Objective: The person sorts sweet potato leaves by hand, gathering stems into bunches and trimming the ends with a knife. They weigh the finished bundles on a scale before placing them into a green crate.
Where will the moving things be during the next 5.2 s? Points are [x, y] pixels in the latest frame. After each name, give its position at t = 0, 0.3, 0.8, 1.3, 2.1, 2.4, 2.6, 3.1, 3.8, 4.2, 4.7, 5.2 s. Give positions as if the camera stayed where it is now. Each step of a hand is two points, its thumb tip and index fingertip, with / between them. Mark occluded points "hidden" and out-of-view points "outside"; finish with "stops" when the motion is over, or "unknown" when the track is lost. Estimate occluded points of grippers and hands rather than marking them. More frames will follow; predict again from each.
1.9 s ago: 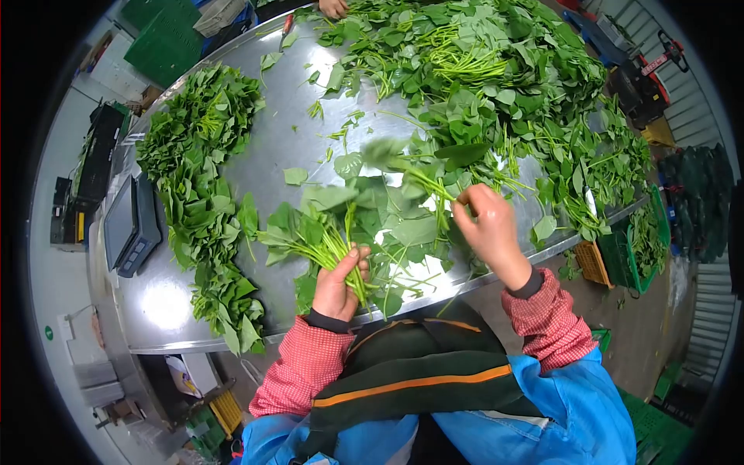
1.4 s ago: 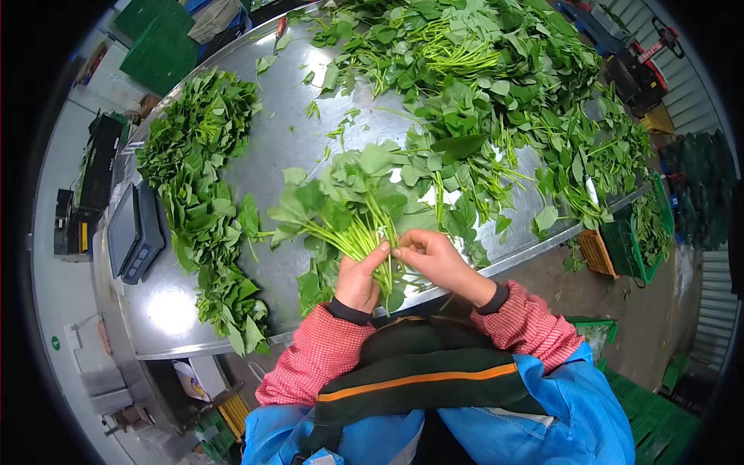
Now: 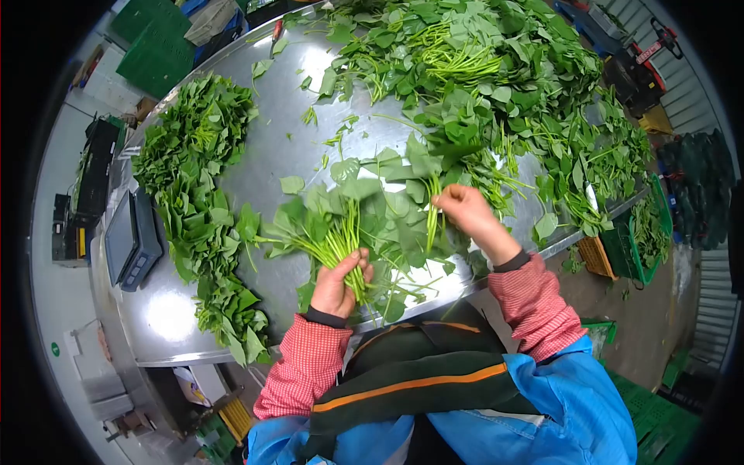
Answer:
bunch of sorted sweet potato leaves: [329, 235] [349, 218] [353, 229] [342, 236] [424, 210] [422, 222] [410, 217] [398, 222] [407, 212] [381, 214] [413, 224] [383, 216]
left hand: [355, 254]/[359, 249] [393, 245]/[388, 232] [385, 250]/[383, 242] [368, 255]/[371, 249] [464, 231]/[463, 224] [455, 229]/[456, 226] [446, 227]/[445, 224] [429, 233]/[430, 227] [456, 217]/[451, 215] [425, 212]/[418, 210] [457, 227]/[454, 225] [424, 219]/[425, 219]
right hand: [435, 203]/[447, 210] [412, 214]/[428, 216] [399, 253]/[405, 256] [490, 221]/[495, 216] [486, 235]/[484, 232] [513, 230]/[509, 227] [542, 196]/[538, 196] [519, 177]/[521, 179] [503, 244]/[510, 239] [506, 229]/[508, 225] [471, 236]/[479, 233] [509, 214]/[510, 217]

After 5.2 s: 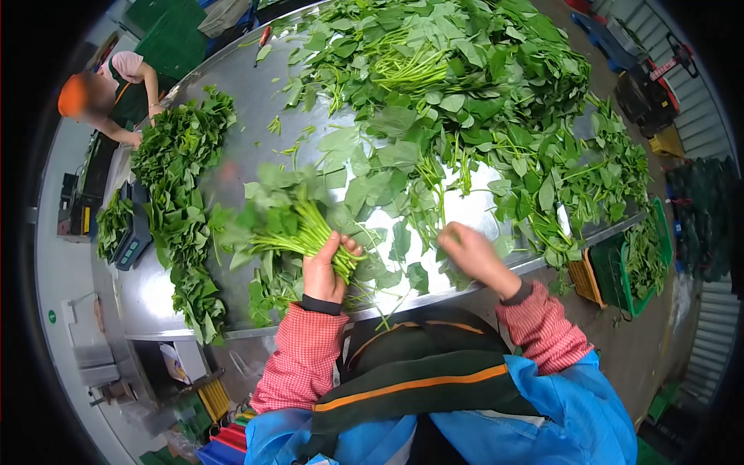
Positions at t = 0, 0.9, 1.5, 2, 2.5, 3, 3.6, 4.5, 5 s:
bunch of sorted sweet potato leaves: [296, 230] [351, 217] [345, 220] [305, 215] [302, 222] [338, 216] [305, 223] [329, 227] [333, 227]
left hand: [336, 236]/[340, 235] [390, 228]/[393, 222] [385, 228]/[395, 225] [342, 223]/[346, 220] [330, 233]/[336, 230] [367, 231]/[373, 225] [318, 237]/[329, 231] [377, 246]/[369, 231] [378, 251]/[369, 237]
right hand: [439, 236]/[446, 238] [422, 252]/[427, 249] [445, 226]/[448, 220] [457, 246]/[458, 240] [446, 203]/[450, 194] [405, 260]/[412, 254] [440, 219]/[440, 225] [394, 246]/[401, 245] [378, 254]/[391, 246]

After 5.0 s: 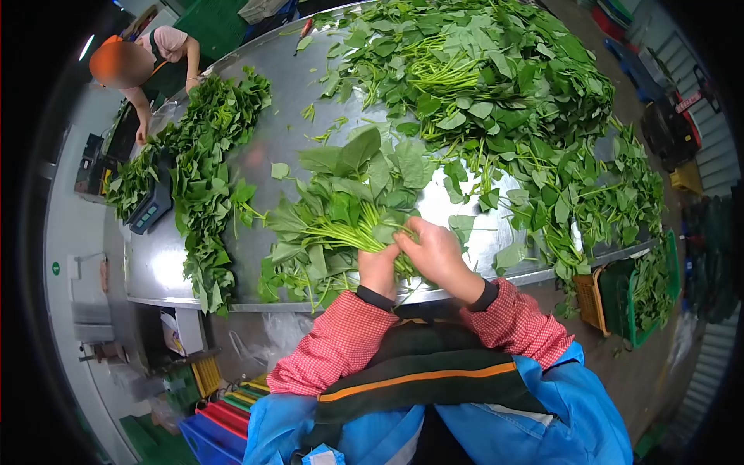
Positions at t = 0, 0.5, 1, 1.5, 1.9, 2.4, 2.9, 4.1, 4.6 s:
bunch of sorted sweet potato leaves: [355, 212] [335, 209] [335, 226] [266, 217] [238, 145] [249, 154] stops
handful of long-stemmed sweet potato leaves: hidden hidden hidden hidden hidden hidden hidden [509, 59] [461, 31]
left hand: [396, 239]/[389, 224] [375, 233]/[378, 224] [350, 298]/[359, 288] [227, 212]/[237, 209] [284, 242]/[275, 215] [286, 250]/[284, 225] [289, 245]/[275, 226] [324, 227]/[323, 218] [343, 223]/[342, 214]
right hand: [396, 239]/[409, 234] [445, 236]/[459, 232] [326, 323]/[284, 266] [258, 232]/[223, 203] [229, 165]/[211, 137] [260, 148]/[259, 142] [445, 85]/[437, 61] [498, 35]/[497, 26] [446, 37]/[433, 25]

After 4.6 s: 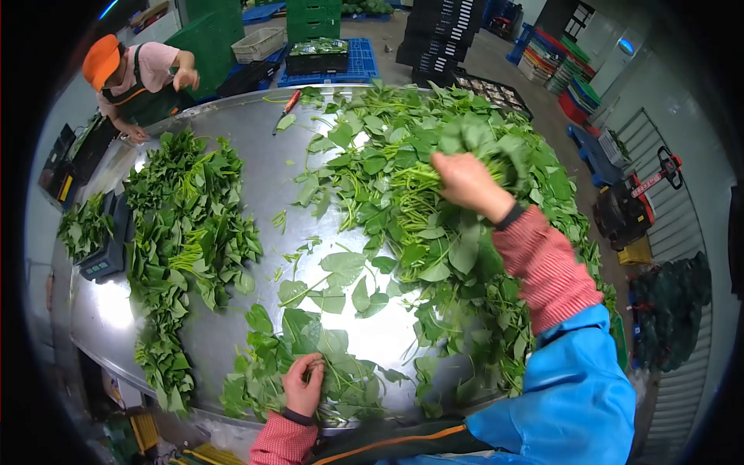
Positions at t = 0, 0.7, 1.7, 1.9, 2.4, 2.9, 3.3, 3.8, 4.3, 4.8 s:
white-handled knife: [530, 362] [530, 362] [530, 362] [530, 362] [530, 362] [530, 362] [537, 356] [466, 372] [468, 366] [314, 402]
handful of long-stemmed sweet potato leaves: [467, 180] [444, 181] [541, 226] [515, 274] [406, 370] [354, 386] [398, 392] [404, 392] [381, 392] [169, 350]
heap of loose leaf scraps: [308, 366] [308, 366] [308, 366] [308, 366] [308, 366] [308, 366] [308, 366] [308, 366] [308, 366] [293, 372]
left hand: [319, 368]/[318, 359] [321, 369]/[318, 358] [330, 364]/[329, 353] [361, 349]/[352, 318] [427, 398]/[383, 322] [364, 383]/[363, 359] [417, 388]/[416, 370] [427, 384]/[429, 369] [397, 396]/[399, 376] [160, 331]/[152, 313]
right hand: [450, 184]/[441, 167] [427, 185]/[419, 172] [584, 197]/[573, 189] [543, 241]/[536, 226] [399, 355]/[397, 332] [436, 388]/[448, 369] [535, 359]/[538, 354] [474, 387]/[476, 375] [459, 372]/[464, 364] [313, 408]/[312, 401]

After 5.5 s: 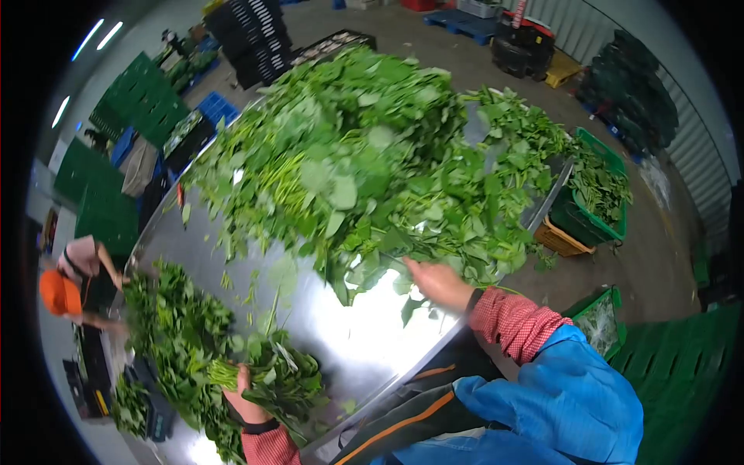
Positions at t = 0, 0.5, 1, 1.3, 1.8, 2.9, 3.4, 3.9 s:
white-handled knife: [401, 260] [508, 143] [473, 162] [479, 193] [485, 211] stops
handful of long-stemmed sweet potato leaves: [267, 378] [331, 307] [345, 279] [319, 300] [314, 327] [325, 313] [330, 305] [330, 305]
heap of loose leaf scraps: [413, 238] [527, 116] [546, 107] hidden hidden hidden hidden hidden
left hand: [241, 367]/[234, 362] [351, 252]/[340, 247] [385, 251]/[369, 227] [364, 294]/[362, 262] [264, 326]/[266, 314] [326, 375]/[301, 365] [336, 381]/[310, 364] [354, 364]/[330, 349]
right hand: [422, 278]/[409, 259] [515, 149]/[509, 142] [484, 175]/[482, 168] [489, 207]/[489, 196] [335, 338]/[300, 281] [348, 302]/[355, 280] [374, 292]/[374, 279] [367, 292]/[371, 298]

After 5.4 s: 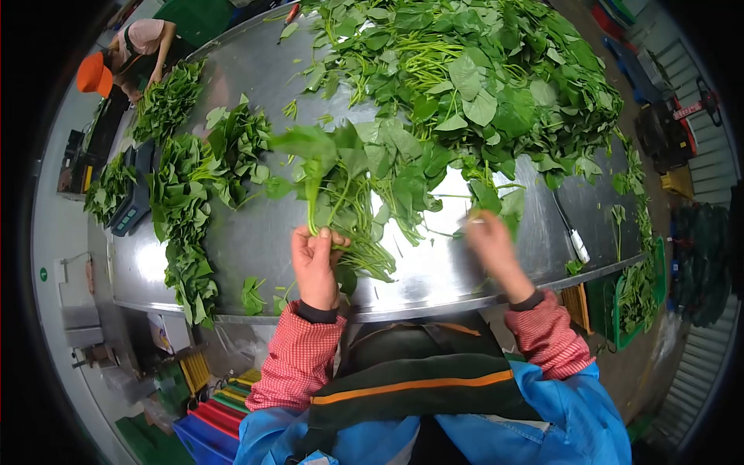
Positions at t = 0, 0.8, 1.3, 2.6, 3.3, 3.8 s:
small bunch of leafy stems: [312, 180] [296, 193] [352, 211] [323, 220] [335, 222] [337, 224]
left hand: [325, 231]/[328, 231] [309, 223]/[317, 224] [357, 233]/[367, 233] [348, 243]/[345, 233] [359, 245]/[359, 241] [363, 243]/[364, 244]
right hand: [470, 226]/[470, 227] [486, 238]/[493, 232] [477, 209]/[479, 215] [504, 229]/[495, 230] [427, 250]/[439, 247] [500, 225]/[504, 222]

